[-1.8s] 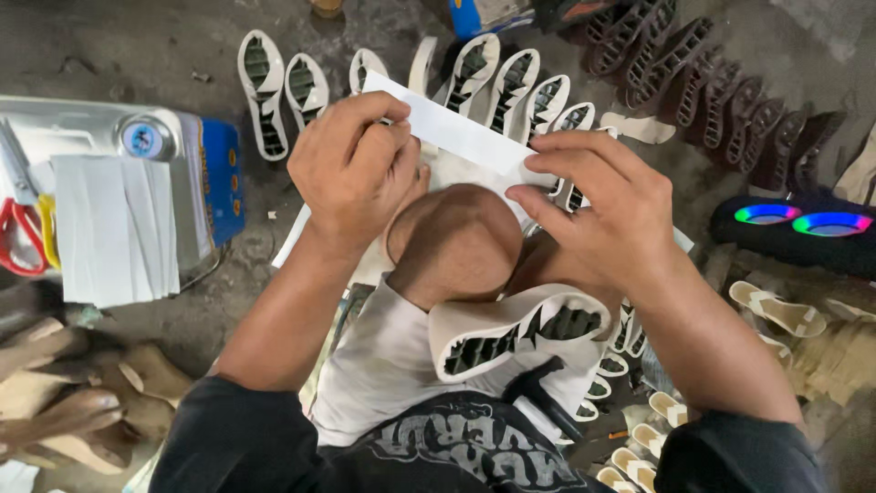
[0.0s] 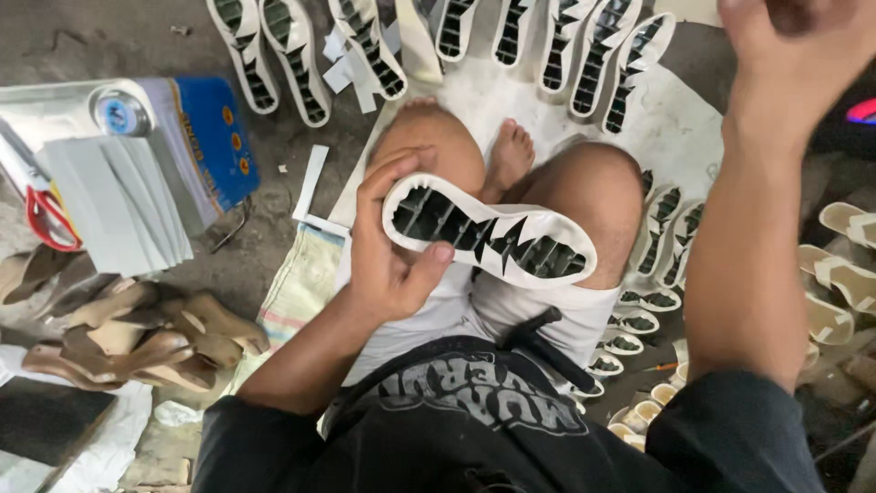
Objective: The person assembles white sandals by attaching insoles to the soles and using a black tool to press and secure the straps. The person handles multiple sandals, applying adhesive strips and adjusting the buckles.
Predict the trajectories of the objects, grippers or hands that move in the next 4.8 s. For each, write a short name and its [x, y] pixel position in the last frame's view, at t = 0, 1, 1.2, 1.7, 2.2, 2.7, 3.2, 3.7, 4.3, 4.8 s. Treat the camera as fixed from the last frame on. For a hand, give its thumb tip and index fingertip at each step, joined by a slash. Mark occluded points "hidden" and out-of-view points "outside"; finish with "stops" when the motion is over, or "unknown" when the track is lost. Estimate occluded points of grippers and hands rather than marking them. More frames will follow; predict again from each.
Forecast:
white rectangular strip: hidden [478, 217] [476, 221] [475, 222] [485, 216] [538, 235] [493, 265] [555, 306] [543, 302] [553, 309]
white wedge sandal sole: [489, 236] [452, 224] [457, 222] [474, 213] [526, 203] [571, 213] [520, 259] [575, 278] [554, 281] [572, 285]
left hand: [446, 242]/[403, 164] [332, 199]/[378, 138] [390, 182]/[383, 142] [426, 182]/[385, 141] [497, 195]/[424, 130] [520, 227]/[531, 191] [533, 258]/[552, 208] [574, 274]/[567, 196] [559, 276]/[544, 212] [582, 267]/[565, 227]
right hand: [746, 2]/outside [546, 275]/[600, 253] [545, 273]/[598, 251] [558, 255]/[591, 234] [553, 252]/[587, 228] [565, 249]/[592, 229] [575, 259]/[602, 240] [585, 252]/[606, 228] [575, 238]/[596, 231] [583, 250]/[593, 209]

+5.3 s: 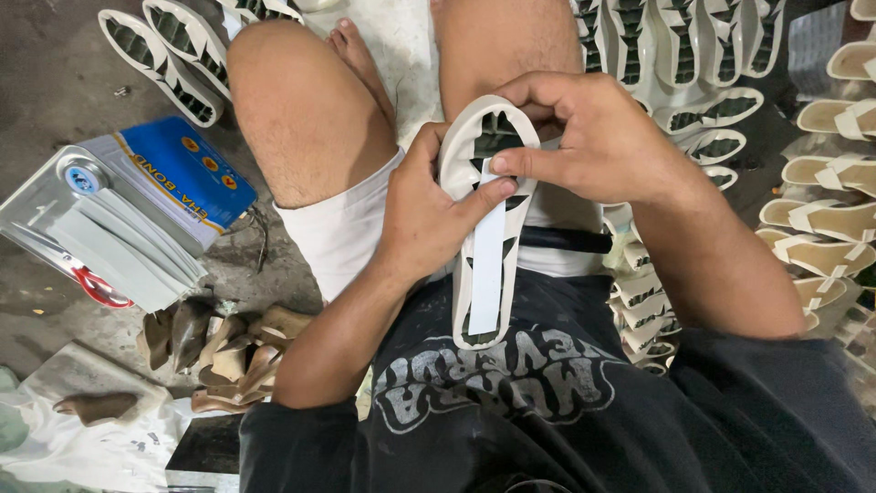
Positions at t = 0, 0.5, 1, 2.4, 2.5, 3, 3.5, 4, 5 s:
white rectangular strip: [487, 246] [484, 244] [483, 250] hidden hidden hidden hidden [351, 78] outside
white wedge sandal sole: [487, 223] [484, 220] [482, 216] hidden hidden hidden outside [369, 68] outside
left hand: [510, 186]/[471, 142] [502, 202]/[470, 135] [498, 221]/[468, 135] outside outside outside unknown

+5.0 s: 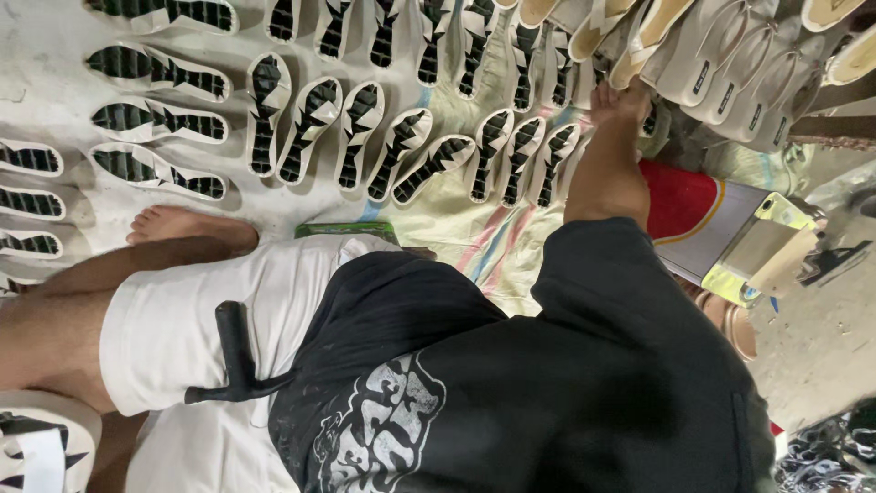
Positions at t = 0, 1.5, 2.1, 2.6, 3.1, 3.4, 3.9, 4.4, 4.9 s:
white rectangular strip: [38, 459] [149, 391] stops
white wedge sandal sole: [44, 445] [147, 374] stops
sandal insole with buckled straps: [646, 44] outside hidden hidden outside outside [213, 471] [230, 447] outside
left hand: [182, 318]/[24, 327] outside [171, 459]/[92, 490] [164, 460]/[76, 488] outside outside outside/[141, 492] [227, 481]/[244, 466] outside
right hand: [643, 62]/[624, 73] outside unknown

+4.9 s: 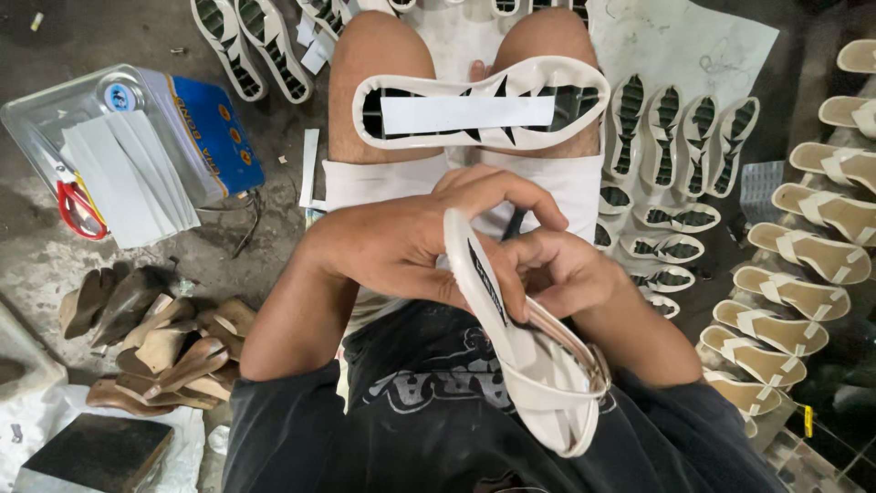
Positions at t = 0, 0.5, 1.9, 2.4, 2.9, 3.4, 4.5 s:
white wedge sandal sole: [482, 107] [482, 107] [349, 155] [402, 217] [410, 218] [413, 223] [463, 98]
sandal insole with buckled straps: [520, 342] [504, 337] [436, 237] [418, 226] [424, 228] [421, 230] [502, 146]
left hand: [490, 320]/[516, 311] [458, 324]/[498, 313] [292, 205]/[380, 136] [296, 204]/[383, 140] [377, 183]/[386, 148] [392, 165]/[395, 147] [349, 191]/[359, 158]
right hand: [540, 315]/[489, 292] [534, 325]/[494, 302] [456, 231]/[447, 191] [453, 227]/[444, 187] [453, 230]/[440, 191] [450, 234]/[434, 193] [597, 130]/[596, 111]

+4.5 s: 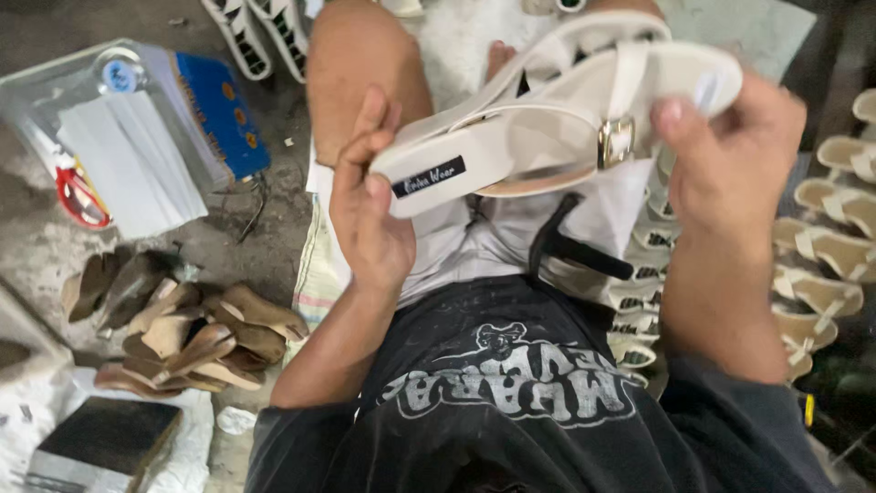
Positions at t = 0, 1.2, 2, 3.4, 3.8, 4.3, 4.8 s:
white wedge sandal sole: [520, 79] [570, 192] [555, 191] [519, 179] [530, 206] [541, 202] [616, 166]
sandal insole with buckled straps: [554, 134] [573, 194] [554, 193] [552, 193] [564, 224] [570, 224] [628, 224]
left hand: [377, 180]/[389, 139] [577, 262]/[521, 164] [510, 216]/[511, 142] [545, 238]/[481, 134] [539, 225]/[532, 145] [564, 221]/[551, 146] [574, 199]/[619, 84]
right hand: [669, 120]/[668, 95] [590, 127]/[577, 130] [594, 140]/[587, 132] [573, 147]/[583, 128] [593, 178]/[597, 157] [601, 182]/[607, 156] [644, 206]/[652, 170]

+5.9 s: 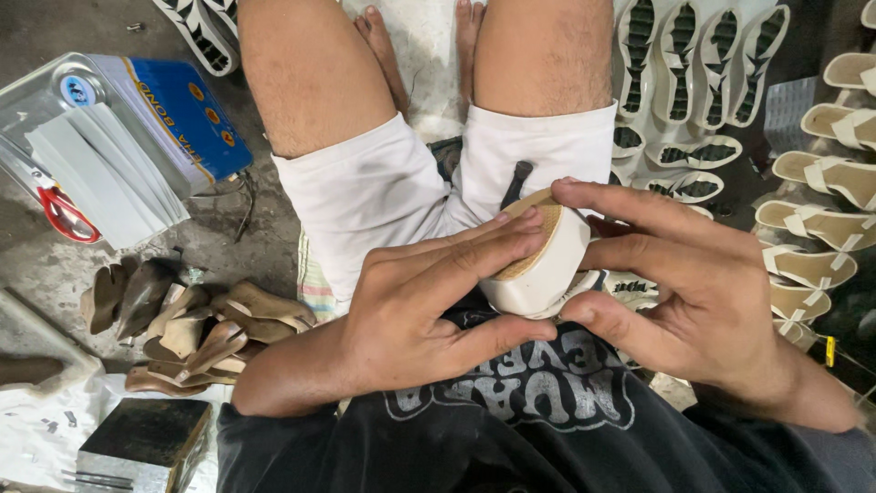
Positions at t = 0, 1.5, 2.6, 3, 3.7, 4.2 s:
white wedge sandal sole: [541, 253] [518, 260] [521, 254] [517, 255] [456, 135] [445, 123]
sandal insole with buckled straps: [572, 294] [548, 317] hidden hidden [459, 134] [446, 119]
left hand: [544, 335]/[533, 226] [521, 343]/[514, 270] [535, 367]/[547, 280] [546, 349]/[544, 257] [426, 68]/[418, 1] [428, 104]/[415, 65]
right hand: [564, 308]/[577, 258] [561, 316]/[547, 237] [562, 342]/[565, 253] [578, 330]/[562, 201] [473, 165]/[465, 138] [473, 172]/[460, 139]

